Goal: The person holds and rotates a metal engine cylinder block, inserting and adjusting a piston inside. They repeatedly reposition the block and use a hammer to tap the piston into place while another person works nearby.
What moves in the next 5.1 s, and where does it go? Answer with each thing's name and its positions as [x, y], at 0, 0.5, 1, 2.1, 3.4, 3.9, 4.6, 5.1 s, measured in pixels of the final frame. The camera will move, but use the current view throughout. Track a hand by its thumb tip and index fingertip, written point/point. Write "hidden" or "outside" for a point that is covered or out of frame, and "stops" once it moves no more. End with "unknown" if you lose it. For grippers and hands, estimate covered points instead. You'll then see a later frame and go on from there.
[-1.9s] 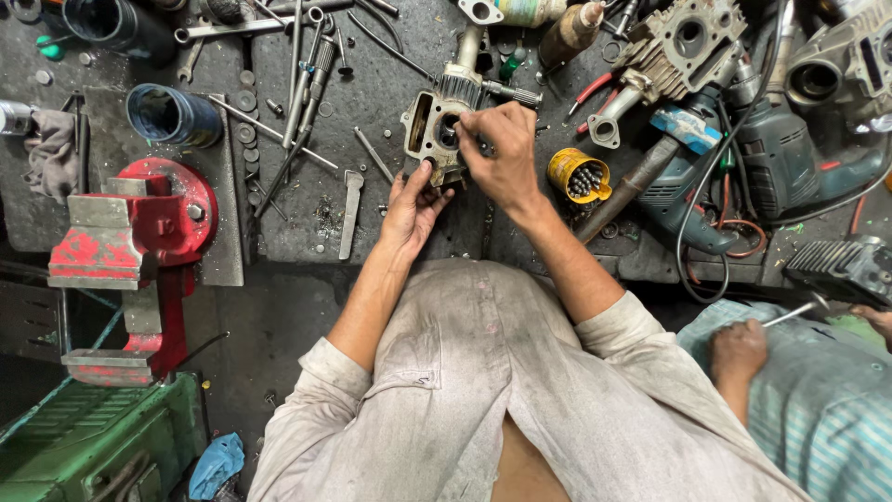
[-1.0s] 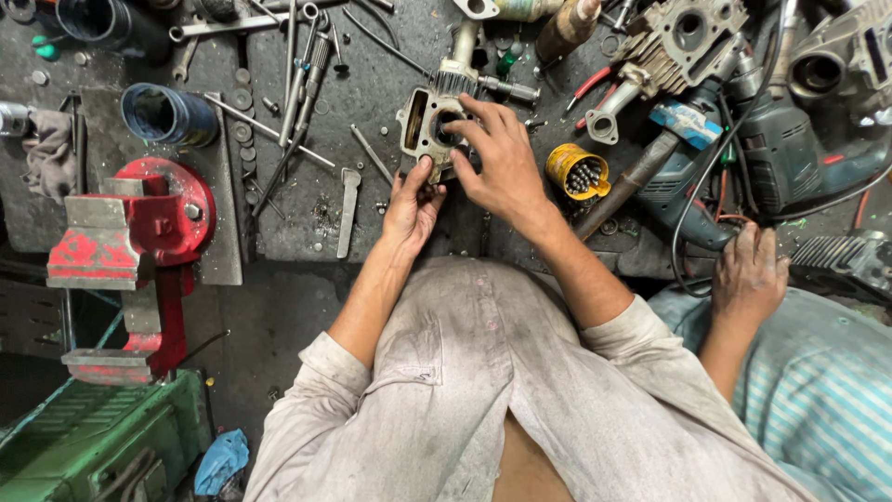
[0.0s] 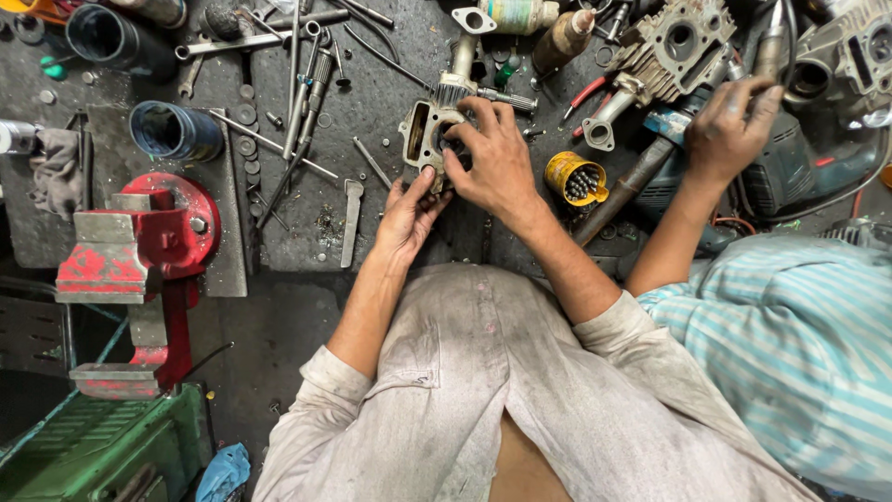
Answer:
metal cylinder head with intake pipe: [442, 137] [442, 136] [448, 134] [448, 133] [375, 101] stops
finned metal cylinder head with intake pipe: [675, 49] [675, 49] [675, 49] [675, 49] [688, 51] [490, 227] [473, 242] [473, 242]
left hand: [427, 173]/[424, 164] [428, 172]/[425, 162] [428, 174]/[424, 167] [412, 124]/[402, 125] [677, 93]/[652, 47] [454, 267]/[447, 210] [460, 275]/[445, 224] [460, 273]/[449, 224]
right hand: [449, 155]/[454, 137] [448, 151]/[453, 137] [542, 29]/[538, 29] [575, 97]/[571, 80] [586, 280]/[614, 236] [595, 215]/[628, 181] [495, 238]/[483, 233] [494, 253]/[480, 237]

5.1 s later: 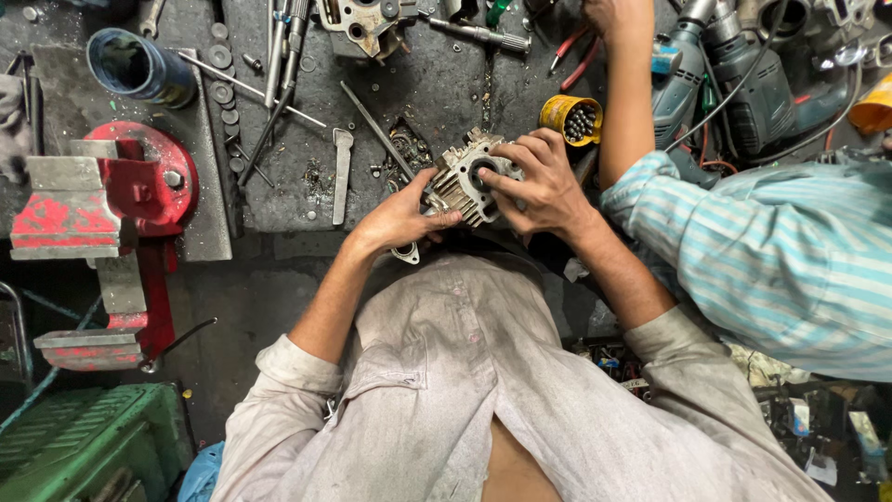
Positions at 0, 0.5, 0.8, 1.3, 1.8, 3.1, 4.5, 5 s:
thin steel engine valve: hidden hidden hidden [507, 166] [480, 181] [479, 184] hidden hidden
left hand: [464, 216]/[447, 171] [459, 225]/[435, 178] [447, 225]/[431, 181] [447, 221]/[438, 186] [446, 219]/[444, 189] [446, 221]/[441, 188] [448, 223]/[434, 193] [448, 217]/[437, 194]
right hand: [498, 192]/[485, 173] [541, 18]/[558, 1] outside [505, 182]/[515, 157] [481, 184]/[492, 175] [481, 184]/[493, 178] [482, 201]/[485, 184] [484, 203]/[484, 186]

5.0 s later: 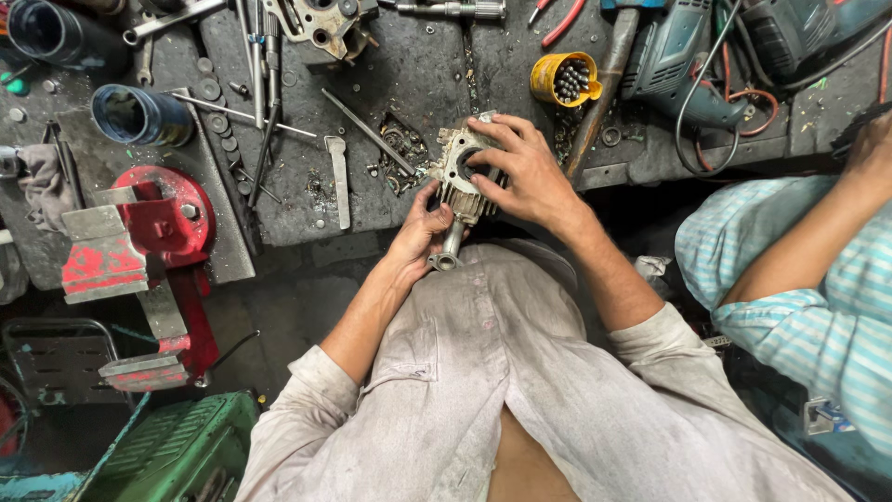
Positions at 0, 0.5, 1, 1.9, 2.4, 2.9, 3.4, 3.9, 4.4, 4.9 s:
thin steel engine valve: hidden hidden hidden hidden hidden hidden [502, 137] [480, 154] hidden hidden
right hand: [477, 185]/[474, 167] [475, 179]/[475, 163] [474, 180]/[476, 164] [483, 168]/[485, 152] [482, 169]/[484, 153] [478, 173]/[482, 147] [506, 130]/[520, 107] [483, 154]/[493, 142] [478, 180]/[474, 159] [482, 181]/[481, 162]

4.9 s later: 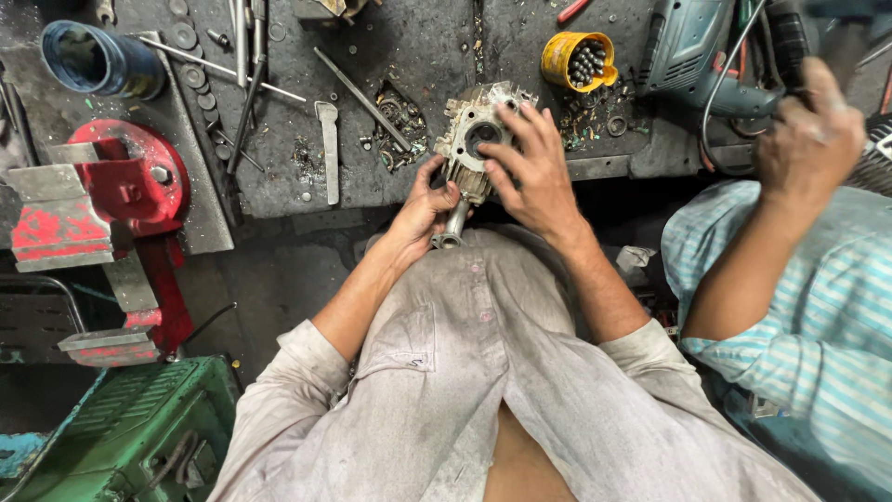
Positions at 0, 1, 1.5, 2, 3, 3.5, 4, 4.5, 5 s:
finned metal cylinder head with intake pipe: [482, 141] [479, 144] [479, 144] [479, 140] [477, 123] [478, 129] [479, 135] stops
left hand: [460, 185]/[441, 159] [459, 183]/[442, 156] [460, 189]/[443, 155] [460, 185]/[444, 154] [460, 151]/[441, 100] unknown
right hand: [485, 167]/[486, 146] [484, 155]/[487, 140] [482, 157]/[485, 141] [485, 154]/[486, 139] [475, 143]/[479, 122] [563, 19]/[566, 3] [504, 80]/[517, 45] [505, 139]/[519, 128] [500, 135]/[512, 127]

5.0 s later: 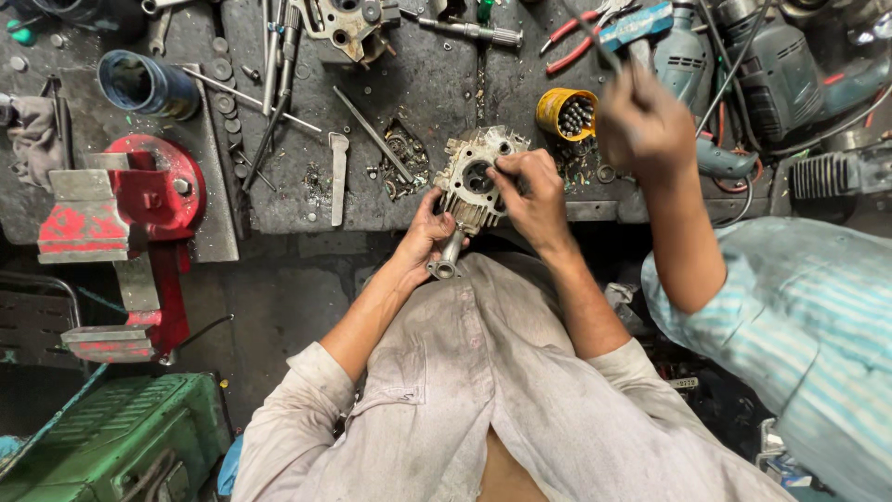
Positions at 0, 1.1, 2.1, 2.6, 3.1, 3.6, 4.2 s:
thin steel engine valve: [489, 172] hidden hidden hidden hidden hidden [520, 134]
right hand: [492, 173]/[503, 166] [487, 191]/[486, 172] [485, 191]/[484, 174] [484, 190]/[485, 174] [485, 190]/[485, 176] [486, 191]/[486, 174] [530, 117]/[538, 101]

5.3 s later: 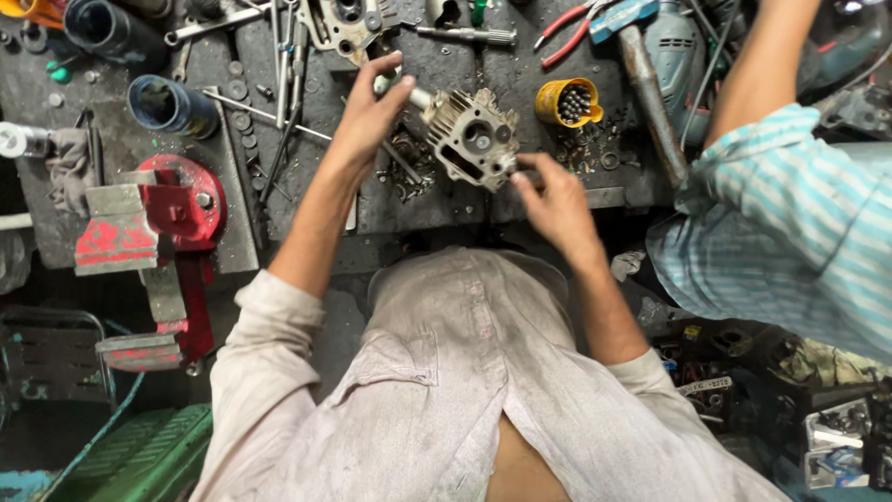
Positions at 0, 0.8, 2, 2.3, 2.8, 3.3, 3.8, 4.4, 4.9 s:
thin steel engine valve: [509, 163] [528, 174] hidden hidden hidden hidden hidden hidden [709, 22]
left hand: [411, 79]/[402, 56] [448, 176]/[435, 185] [462, 171]/[460, 178] stops
right hand: [515, 174]/[523, 154] [537, 168]/[532, 164] [488, 165]/[490, 143] [485, 162]/[489, 143] [485, 159]/[490, 146] [486, 158]/[490, 146] [485, 159]/[489, 147] [487, 158]/[491, 145] [729, 5]/[719, 11]

